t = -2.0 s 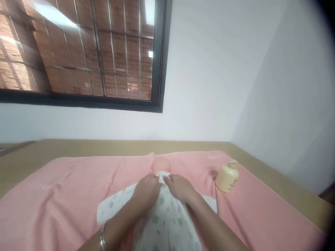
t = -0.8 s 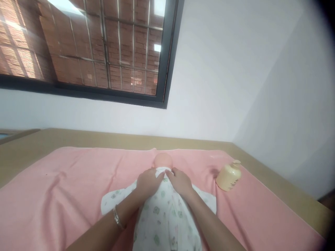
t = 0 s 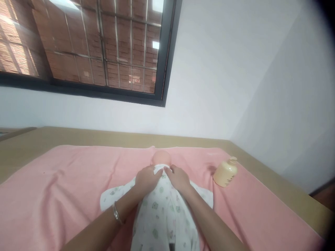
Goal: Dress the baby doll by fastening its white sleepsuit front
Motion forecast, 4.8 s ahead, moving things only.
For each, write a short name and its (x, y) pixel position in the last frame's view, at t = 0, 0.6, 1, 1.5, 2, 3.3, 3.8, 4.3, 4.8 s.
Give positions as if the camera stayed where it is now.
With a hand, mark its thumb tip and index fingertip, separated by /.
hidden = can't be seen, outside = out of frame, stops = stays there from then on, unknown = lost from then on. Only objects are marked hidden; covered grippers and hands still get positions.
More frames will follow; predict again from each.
right hand: (167, 167)/(169, 173) (167, 167)/(169, 173) (167, 166)/(169, 173) (167, 167)/(169, 173) (167, 167)/(169, 173) (172, 169)/(172, 181) stops

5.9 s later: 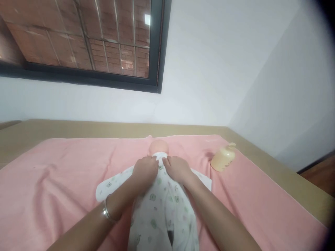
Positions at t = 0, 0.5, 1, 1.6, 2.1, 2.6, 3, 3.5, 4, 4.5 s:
right hand: (165, 157)/(167, 167) (165, 158)/(167, 167) (164, 157)/(167, 168) (163, 157)/(166, 164) stops

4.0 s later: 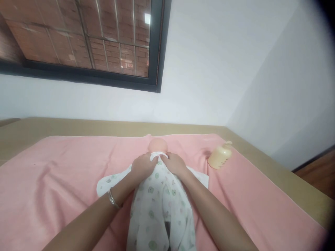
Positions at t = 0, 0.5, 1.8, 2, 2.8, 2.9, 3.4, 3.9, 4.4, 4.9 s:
left hand: (157, 156)/(154, 161) (157, 156)/(153, 161) (156, 157)/(153, 160) (155, 157)/(153, 162) (156, 157)/(154, 164) (156, 156)/(153, 163) (157, 162)/(154, 168) (152, 162)/(150, 169) (150, 171)/(148, 173) (154, 165)/(148, 172)
right hand: (162, 154)/(164, 159) (162, 154)/(164, 159) (162, 154)/(166, 163) (162, 157)/(165, 165) (163, 155)/(166, 164) (165, 153)/(166, 163) (165, 154)/(166, 164) (162, 156)/(165, 165) (165, 157)/(166, 166) (167, 158)/(168, 167)

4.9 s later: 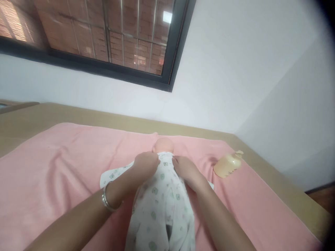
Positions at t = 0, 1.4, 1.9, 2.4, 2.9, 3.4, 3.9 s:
right hand: (174, 158)/(173, 167) (168, 156)/(171, 162) (169, 154)/(171, 158) (169, 154)/(171, 157) (169, 154)/(171, 158) (168, 154)/(170, 162) (172, 155)/(172, 166)

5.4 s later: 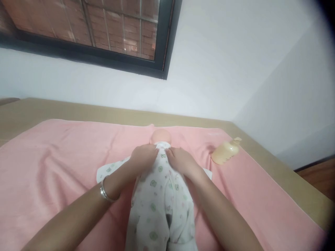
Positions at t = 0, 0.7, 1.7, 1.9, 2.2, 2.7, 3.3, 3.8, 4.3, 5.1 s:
right hand: (168, 148)/(169, 159) (168, 148)/(169, 158) (166, 148)/(168, 159) (166, 147)/(167, 156) (166, 148)/(168, 160) (164, 149)/(167, 157) (167, 146)/(169, 150) (168, 145)/(169, 149) (168, 145)/(169, 149) (155, 161)/(150, 147)

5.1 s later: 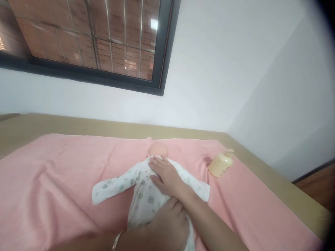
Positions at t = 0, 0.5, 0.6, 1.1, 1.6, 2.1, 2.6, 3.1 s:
baby doll in white patterned sleepsuit: (158, 191) (158, 192) (158, 192) (158, 192) (158, 192) (157, 192) (157, 180) (162, 171)
left hand: (190, 226)/(189, 219) (191, 225)/(191, 216) (191, 226)/(191, 217) (188, 226)/(186, 223) (187, 225)/(185, 222) (187, 223)/(184, 220) (193, 213)/(196, 215) (218, 138)/(228, 144)
right hand: (153, 175)/(149, 161) (153, 176)/(148, 163) (154, 175)/(149, 162) (152, 176)/(149, 163) (153, 177)/(148, 166) (152, 176)/(149, 163) (173, 166)/(168, 155) (228, 143)/(224, 139)

